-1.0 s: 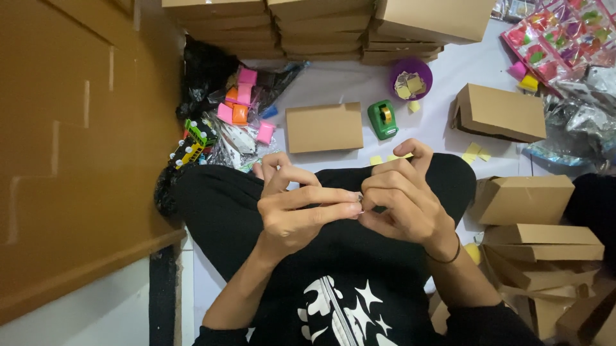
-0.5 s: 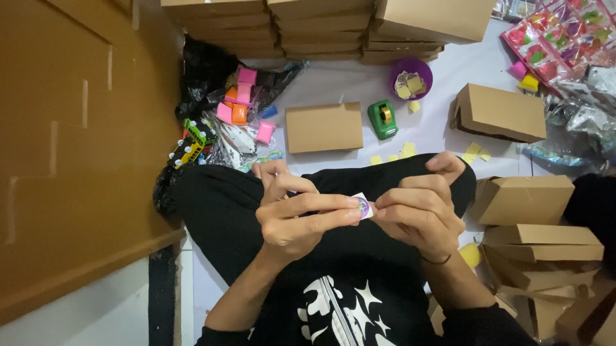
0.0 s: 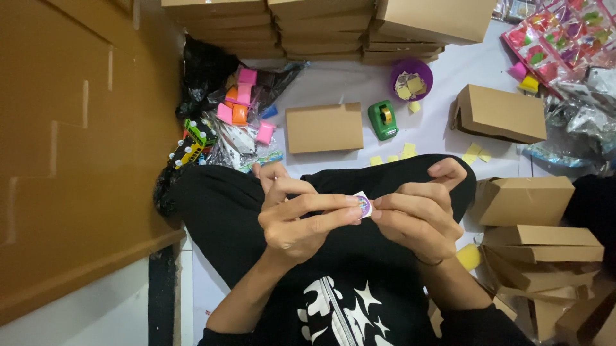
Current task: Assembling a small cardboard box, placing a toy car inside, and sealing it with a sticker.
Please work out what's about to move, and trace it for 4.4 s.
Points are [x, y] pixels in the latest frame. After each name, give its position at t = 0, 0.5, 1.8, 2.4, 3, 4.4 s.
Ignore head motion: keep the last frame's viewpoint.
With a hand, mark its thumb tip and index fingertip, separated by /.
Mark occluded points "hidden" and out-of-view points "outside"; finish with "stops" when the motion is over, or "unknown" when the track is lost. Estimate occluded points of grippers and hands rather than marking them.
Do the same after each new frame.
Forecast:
small round purple sticker: [363, 205] [368, 192] [365, 211] [367, 209] [363, 212] [370, 217]
left hand: [340, 207]/[363, 212] [352, 204]/[367, 188] [369, 200]/[372, 194] [369, 197]/[368, 193] [368, 199]/[367, 193] [372, 206]/[367, 199]
right hand: [383, 215]/[369, 217] [371, 167]/[371, 193] [358, 188]/[367, 196] [360, 179]/[367, 197] [361, 180]/[366, 201] [372, 173]/[367, 205]

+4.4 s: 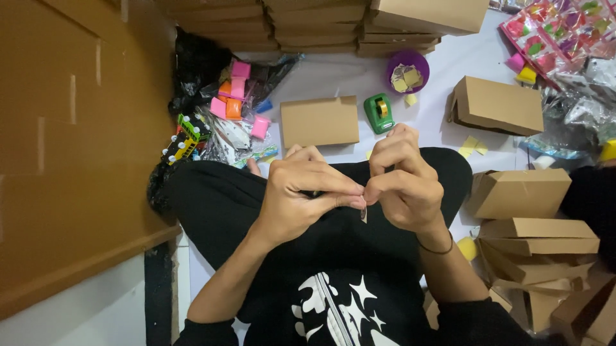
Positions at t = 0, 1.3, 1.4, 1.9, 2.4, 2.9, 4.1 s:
small round purple sticker: [364, 210] [328, 124] [326, 123] [322, 130] [319, 133] hidden [322, 126]
left hand: [366, 199]/[360, 192] [325, 127]/[323, 130] [322, 125]/[322, 130] [326, 137]/[324, 139] [325, 148]/[320, 147] [324, 159]/[316, 136] [327, 154]/[317, 123]
right hand: [366, 166]/[361, 198] [345, 130]/[352, 118] [322, 135]/[331, 125] [325, 126]/[324, 125] [320, 128]/[320, 128] [320, 128]/[321, 127] [322, 126]/[330, 121]

